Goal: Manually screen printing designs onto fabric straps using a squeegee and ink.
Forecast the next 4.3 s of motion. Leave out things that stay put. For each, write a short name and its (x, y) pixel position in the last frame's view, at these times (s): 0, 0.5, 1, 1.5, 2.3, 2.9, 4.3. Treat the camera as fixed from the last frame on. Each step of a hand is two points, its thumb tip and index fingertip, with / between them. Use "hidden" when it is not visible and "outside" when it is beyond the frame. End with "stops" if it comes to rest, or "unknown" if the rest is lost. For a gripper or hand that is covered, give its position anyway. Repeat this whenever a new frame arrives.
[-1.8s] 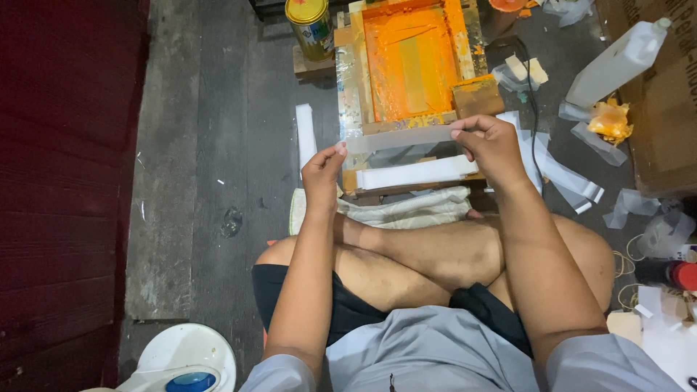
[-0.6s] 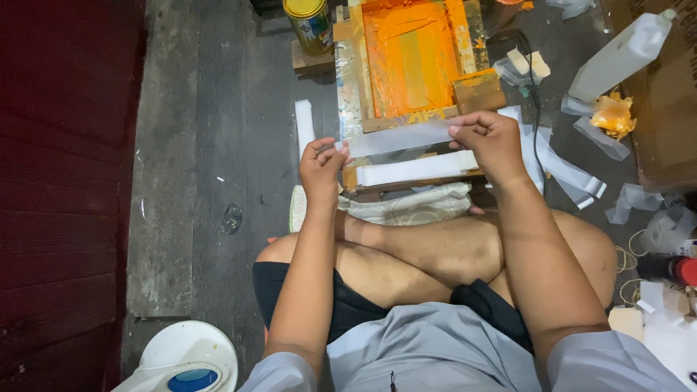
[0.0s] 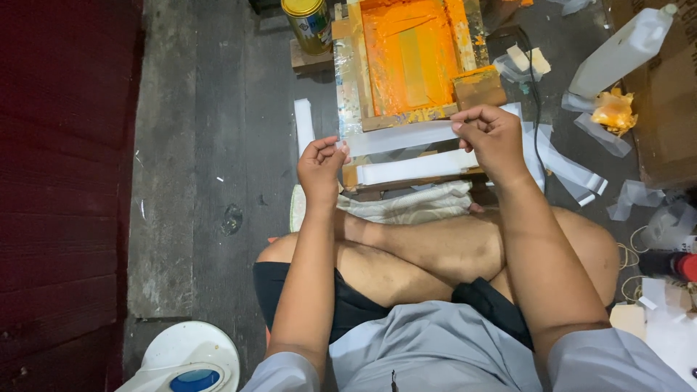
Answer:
translucent white fabric strap: (399, 137) (386, 135) (356, 159) (370, 150) (402, 134) (416, 138) (419, 143)
left hand: (344, 148)/(334, 139) (354, 142)/(353, 125) (397, 153)/(402, 132) (375, 141)/(390, 127) (350, 143)/(348, 133) (362, 145)/(362, 139) (371, 155)/(368, 144)
right hand: (457, 127)/(455, 119) (449, 126)/(448, 117) (415, 154)/(414, 147) (429, 139)/(429, 133) (458, 119)/(459, 114) (424, 138)/(414, 120) (423, 137)/(418, 127)

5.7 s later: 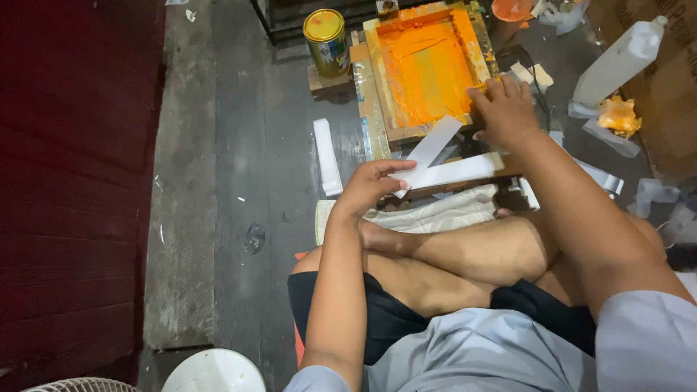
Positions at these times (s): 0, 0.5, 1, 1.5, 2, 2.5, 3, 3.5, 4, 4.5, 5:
translucent white fabric strap: (426, 154) (425, 158) (419, 150) (416, 112) (422, 100) (427, 100) (435, 120) hidden hidden hidden hidden
wooden printing screen with orange ink: (427, 71) (424, 66) (424, 51) (425, 28) (426, 25) (425, 28) (425, 58) (418, 81) stops
wooden squeegee: (489, 100) (488, 92) (496, 68) (497, 20) (496, 10) (498, 11) (495, 65) (482, 103) (479, 108) stops
left hand: (403, 188)/(409, 165) (401, 189)/(410, 167) (402, 192)/(412, 162) (423, 161)/(418, 135) (446, 157)/(430, 133) (447, 156)/(435, 128) (387, 121)/(360, 105) (398, 141)/(373, 124) (405, 156)/(371, 130) stops
right hand: (475, 138)/(469, 93) (472, 129)/(463, 83) (476, 106)/(479, 65) (477, 56)/(487, 23) (479, 51)/(491, 16) (476, 51)/(492, 18) (479, 112)/(476, 50) (468, 144)/(458, 92) (464, 149)/(458, 92) (463, 148)/(460, 94) (465, 143)/(458, 92)

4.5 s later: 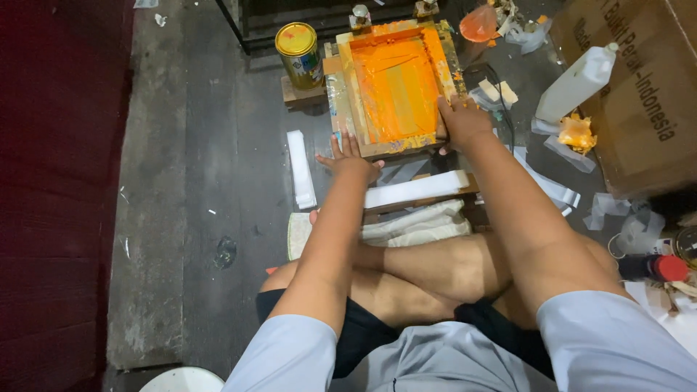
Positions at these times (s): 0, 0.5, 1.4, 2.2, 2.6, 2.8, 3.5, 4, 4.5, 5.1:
wooden squeegee: (455, 118) (454, 115) (407, 82) (417, 125) (412, 99) (405, 76) (411, 109) (415, 104) (403, 87) (420, 118)
right hand: (443, 153)/(441, 99) (446, 148)/(439, 97) (396, 86)/(395, 81) (413, 129)/(408, 134) (405, 102)/(398, 104) (403, 83)/(395, 80) (413, 117)/(399, 109) (405, 100)/(401, 99) (400, 92)/(392, 82) (415, 116)/(407, 121)

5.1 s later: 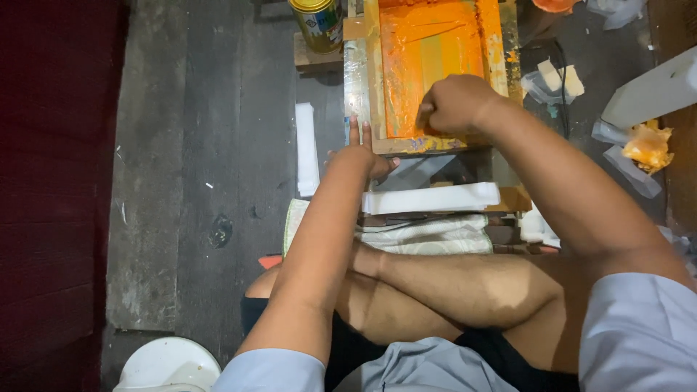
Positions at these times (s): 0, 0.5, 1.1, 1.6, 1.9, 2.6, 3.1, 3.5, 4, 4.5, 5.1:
wooden squeegee: (446, 120) (435, 64) (446, 129) (441, 53) (434, 77) (442, 81) (439, 72) (446, 128) (429, 67) (438, 129) (447, 56)
right hand: (440, 119)/(430, 121) (427, 70)/(423, 55) (446, 136)/(433, 132) (435, 63)/(429, 52) (429, 87)/(423, 77) (441, 83)/(434, 73) (437, 88)/(429, 61) (449, 130)/(444, 136) (427, 79)/(413, 58) (436, 139)/(427, 137) (441, 63)/(435, 44)

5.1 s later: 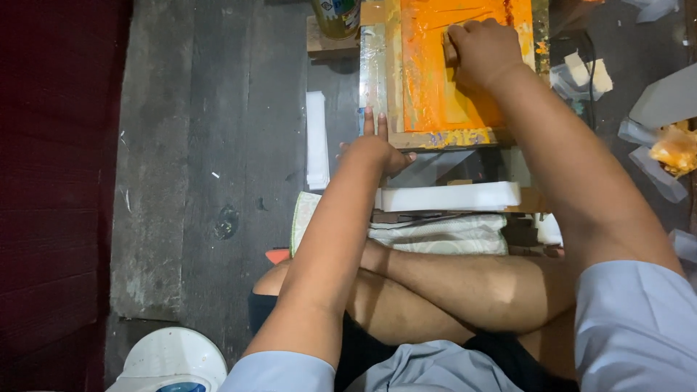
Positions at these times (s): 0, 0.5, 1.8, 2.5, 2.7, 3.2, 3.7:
wooden printing screen with orange ink: (460, 59) (460, 59) (460, 59) (461, 66) (458, 64) (466, 45) (468, 27)
wooden squeegee: (470, 49) (480, 116) (539, 111) (529, 125) (527, 124) (550, 94) (566, 55)
left hand: (414, 154)/(380, 119) (414, 154)/(380, 116) (406, 159)/(375, 117) (400, 153)/(370, 115) (400, 153)/(368, 115) (398, 153)/(366, 119) (444, 161)/(447, 132)
right hand: (463, 57)/(459, 36) (483, 119)/(465, 122) (529, 138)/(531, 89) (497, 158)/(510, 109) (496, 152)/(507, 113) (504, 131)/(546, 92) (503, 92)/(588, 49)

